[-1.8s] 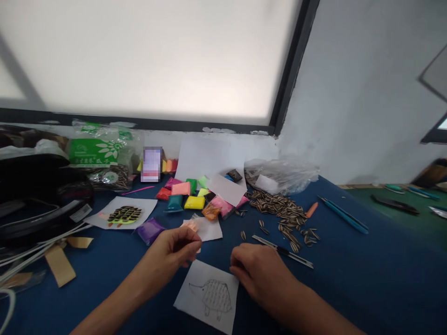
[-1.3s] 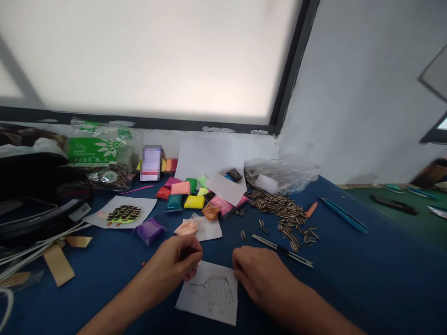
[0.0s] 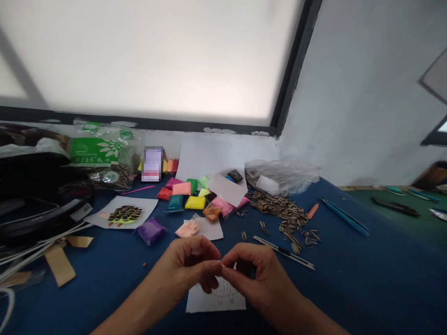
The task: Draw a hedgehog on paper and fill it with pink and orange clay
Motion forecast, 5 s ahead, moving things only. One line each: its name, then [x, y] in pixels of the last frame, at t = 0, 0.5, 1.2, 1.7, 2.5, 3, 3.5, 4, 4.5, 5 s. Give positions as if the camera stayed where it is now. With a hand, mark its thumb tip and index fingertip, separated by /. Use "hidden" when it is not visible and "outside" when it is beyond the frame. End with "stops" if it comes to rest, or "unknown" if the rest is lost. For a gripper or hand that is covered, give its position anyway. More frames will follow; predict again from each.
paper with hedgehog drawing: [217, 293] [217, 293] [217, 293] [217, 293] [217, 293] [217, 293] [215, 290] [212, 289] stops
small piece of peach-pink clay: [221, 265] [222, 266] [217, 267] [213, 267] [208, 271] [211, 281] [210, 286] [202, 283] [200, 288] [203, 287]
left hand: [231, 264]/[220, 264] [232, 262]/[220, 277] [225, 263]/[214, 274] [222, 263]/[212, 268] [211, 267]/[208, 263] [210, 276]/[207, 282] [202, 273]/[204, 280] [186, 292]/[201, 278] stops
right hand: [216, 267]/[217, 276] [217, 272]/[212, 266] [222, 273]/[224, 286] [226, 260]/[220, 268] [235, 276]/[227, 275] [228, 284]/[228, 287] [228, 293]/[221, 303] [221, 307]/[209, 299] [217, 310]/[205, 298] [221, 293]/[214, 296]

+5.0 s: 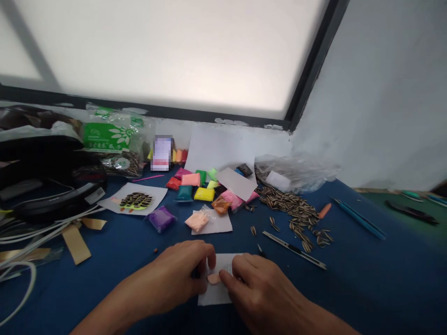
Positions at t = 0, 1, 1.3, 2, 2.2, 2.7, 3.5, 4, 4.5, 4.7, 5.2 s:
left hand: [199, 282]/[210, 272] [199, 294]/[220, 266] [198, 294]/[218, 271] [198, 294]/[220, 265] [198, 295]/[220, 265] [198, 296]/[220, 267] [199, 295]/[219, 269] [199, 293]/[219, 268] [197, 285]/[206, 274] [206, 278]/[210, 276] [204, 278]/[211, 279]
right hand: [232, 286]/[224, 287] [229, 287]/[229, 287] [217, 297]/[218, 275] [232, 296]/[225, 276] [227, 299]/[224, 282] [221, 297]/[220, 281] [221, 315]/[223, 292] [219, 320]/[218, 288] [208, 322]/[215, 283] [208, 327]/[216, 285] [207, 313]/[217, 289]

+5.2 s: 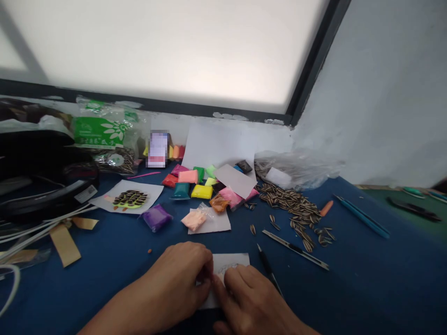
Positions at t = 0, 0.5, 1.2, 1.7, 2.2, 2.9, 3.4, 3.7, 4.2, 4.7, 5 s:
paper with hedgehog drawing: [222, 280] [222, 280] [228, 283] [227, 284] [222, 291] [228, 284] [231, 277] stops
left hand: [201, 279]/[208, 281] [191, 267]/[197, 267] [214, 257]/[210, 269] [212, 261]/[210, 272] [234, 273]/[234, 281] [205, 261]/[209, 262] [206, 260]/[213, 267] [206, 260]/[213, 266] [205, 291]/[213, 267] stops
right hand: [203, 318]/[214, 290] [208, 308]/[213, 283] [230, 278]/[224, 291] [241, 274]/[224, 280] [241, 257]/[225, 276] [231, 287]/[221, 296] [237, 293]/[221, 284] [232, 296]/[219, 288] [225, 304]/[213, 291] [232, 296]/[219, 287] [230, 301]/[217, 296]

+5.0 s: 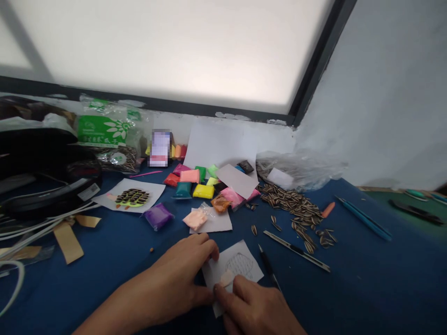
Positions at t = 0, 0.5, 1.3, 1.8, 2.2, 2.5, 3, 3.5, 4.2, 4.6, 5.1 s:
left hand: [207, 292]/[215, 268] [208, 293]/[215, 268] [209, 300]/[217, 269] [211, 305]/[219, 275] [210, 305]/[219, 276] [206, 304]/[220, 277] [204, 305]/[222, 265] [199, 300]/[220, 268] [200, 296]/[222, 263] [206, 293]/[222, 264] [205, 261]/[221, 260]
right hand: [231, 301]/[218, 296] [231, 295]/[219, 285] [247, 288]/[229, 288] [241, 289]/[227, 288] [244, 289]/[229, 290] [241, 290]/[223, 282] [243, 288]/[228, 283] [245, 288]/[228, 281] [238, 273]/[232, 286] [225, 272]/[227, 277] [226, 266]/[221, 274]

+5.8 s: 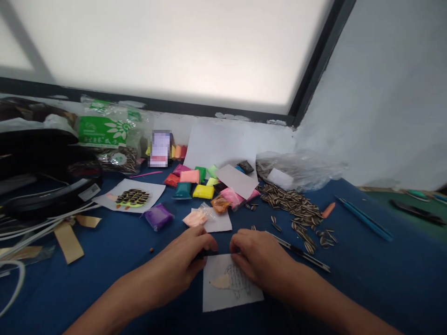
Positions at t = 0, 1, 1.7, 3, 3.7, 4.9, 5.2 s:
left hand: [199, 260]/[215, 255] [205, 286]/[214, 263] [205, 286]/[215, 262] [198, 293]/[217, 261] [200, 292]/[218, 260] [197, 296]/[222, 265] [196, 296]/[221, 265]
right hand: [237, 254]/[232, 256] [217, 280]/[214, 279] [216, 279]/[220, 279] [244, 278]/[229, 287] [232, 293]/[218, 283] [234, 305]/[215, 285] [231, 305]/[211, 284]

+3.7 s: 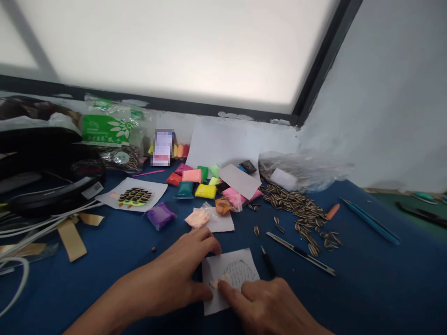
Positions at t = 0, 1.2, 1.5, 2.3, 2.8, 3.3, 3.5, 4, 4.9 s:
right hand: [234, 294]/[220, 284] [236, 307]/[217, 286] [233, 307]/[213, 285] [233, 310]/[210, 281] [225, 301]/[209, 282] [259, 297]/[232, 278] [249, 303]/[231, 284] [236, 306]/[223, 283] [240, 302]/[221, 283]

